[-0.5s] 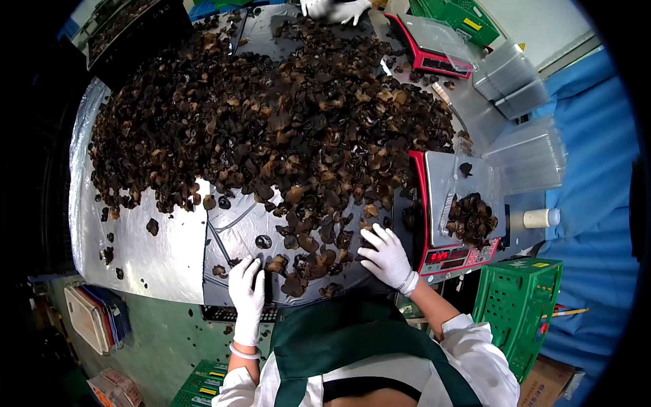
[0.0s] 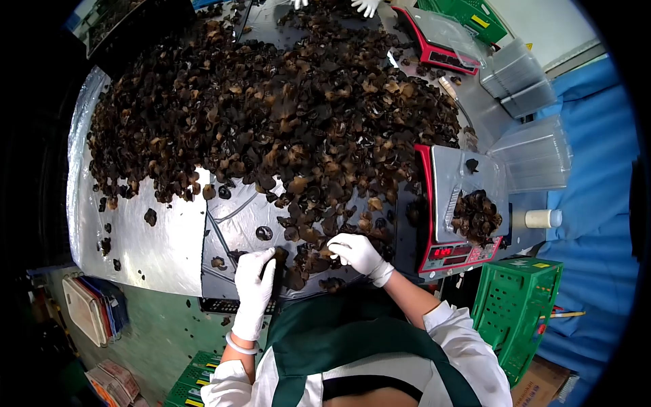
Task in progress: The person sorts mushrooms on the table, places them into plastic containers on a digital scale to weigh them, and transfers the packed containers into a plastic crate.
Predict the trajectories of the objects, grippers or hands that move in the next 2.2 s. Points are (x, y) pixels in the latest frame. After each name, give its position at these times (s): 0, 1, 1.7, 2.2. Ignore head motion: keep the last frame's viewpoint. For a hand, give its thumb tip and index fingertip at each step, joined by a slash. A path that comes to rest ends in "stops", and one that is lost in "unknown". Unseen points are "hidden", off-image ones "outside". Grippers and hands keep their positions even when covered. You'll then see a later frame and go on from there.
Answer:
dark wood ear mushroom piece: (295, 278) (295, 278) (290, 277) (264, 279)
left hand: (274, 262)/(271, 251) (238, 312)/(232, 307) (278, 276)/(280, 271) (259, 280)/(259, 279)
right hand: (333, 248)/(328, 248) (328, 264)/(319, 246) (317, 269)/(306, 265) (297, 289)/(293, 279)

